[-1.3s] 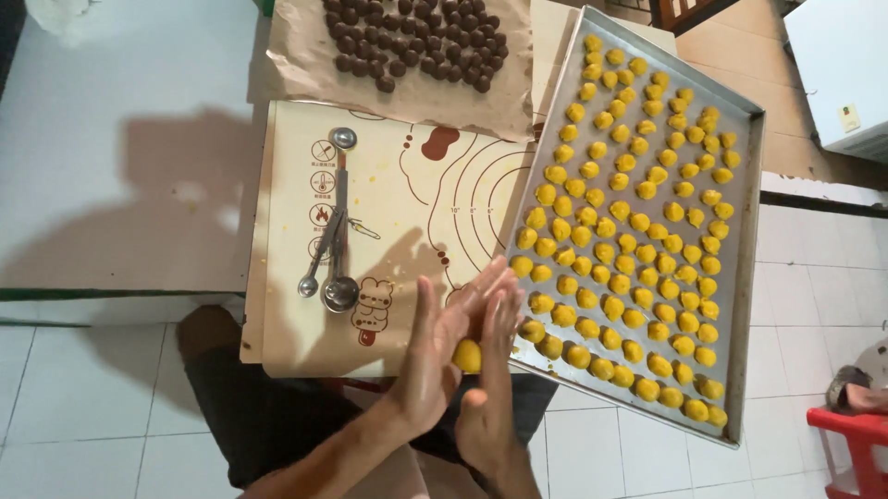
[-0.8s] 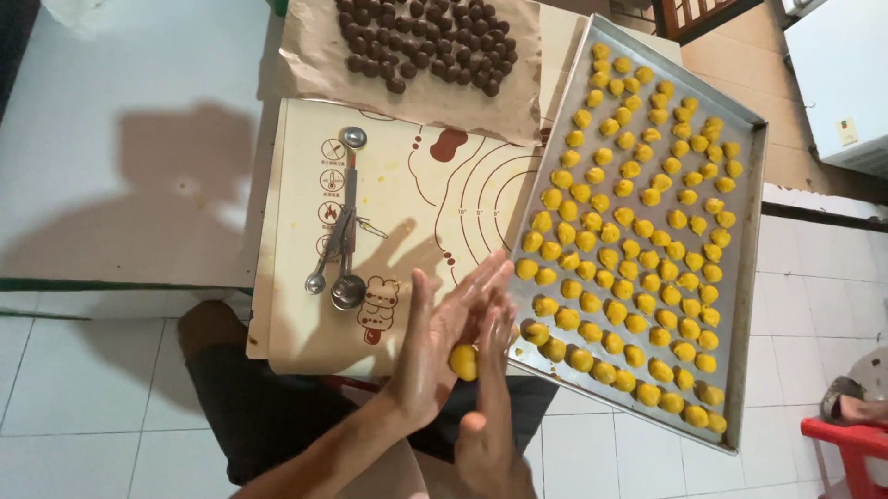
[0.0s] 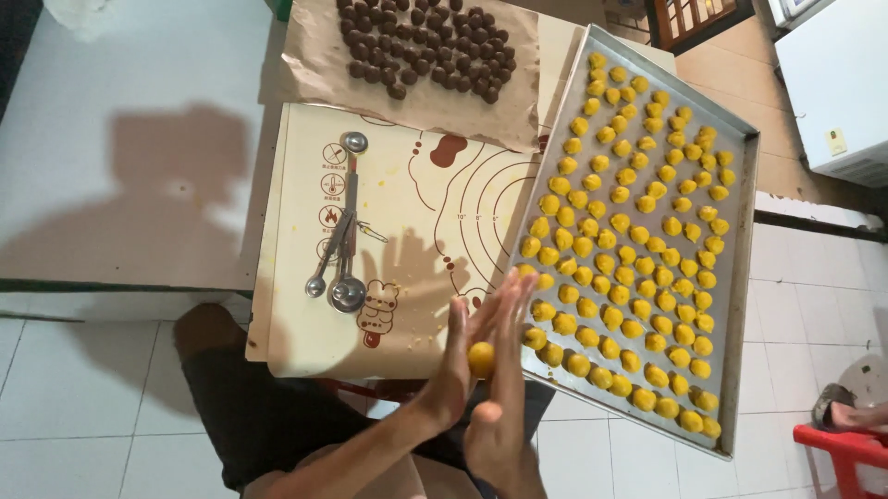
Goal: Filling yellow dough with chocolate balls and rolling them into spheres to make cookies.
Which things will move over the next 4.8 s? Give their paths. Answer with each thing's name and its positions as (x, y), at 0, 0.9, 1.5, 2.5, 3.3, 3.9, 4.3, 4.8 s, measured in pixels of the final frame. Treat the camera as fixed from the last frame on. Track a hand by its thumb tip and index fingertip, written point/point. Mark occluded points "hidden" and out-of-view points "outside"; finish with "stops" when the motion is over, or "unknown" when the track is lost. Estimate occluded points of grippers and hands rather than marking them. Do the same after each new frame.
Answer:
yellow dough ball: (480, 358) (476, 363) (491, 372) (460, 368) (483, 359) (489, 363) (468, 359) (454, 352)
left hand: (449, 308)/(518, 274) (425, 298)/(510, 264) (440, 316)/(524, 275) (406, 282)/(494, 241) (447, 306)/(521, 296) (438, 304)/(517, 281) (414, 284)/(505, 260) (406, 266)/(496, 255)
right hand: (482, 433)/(485, 314) (484, 412)/(507, 308) (499, 417)/(520, 315) (475, 450)/(480, 329) (493, 390)/(500, 282) (500, 387)/(516, 286) (470, 412)/(505, 313) (448, 415)/(477, 315)

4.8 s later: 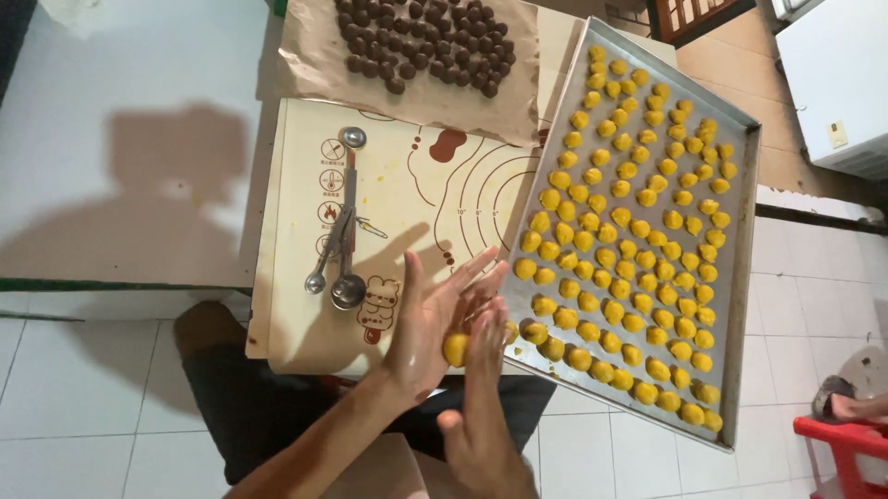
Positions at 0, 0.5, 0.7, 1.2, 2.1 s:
yellow dough ball: (457, 349) (447, 360) (486, 355) (464, 350) (478, 338)
left hand: (409, 263)/(498, 252) (397, 260)/(492, 235) (434, 296)/(522, 267) (412, 276)/(499, 249) (453, 282)/(487, 257)
right hand: (451, 411)/(479, 312) (441, 447)/(467, 326) (494, 387)/(522, 291) (463, 396)/(491, 306) (468, 357)/(479, 306)

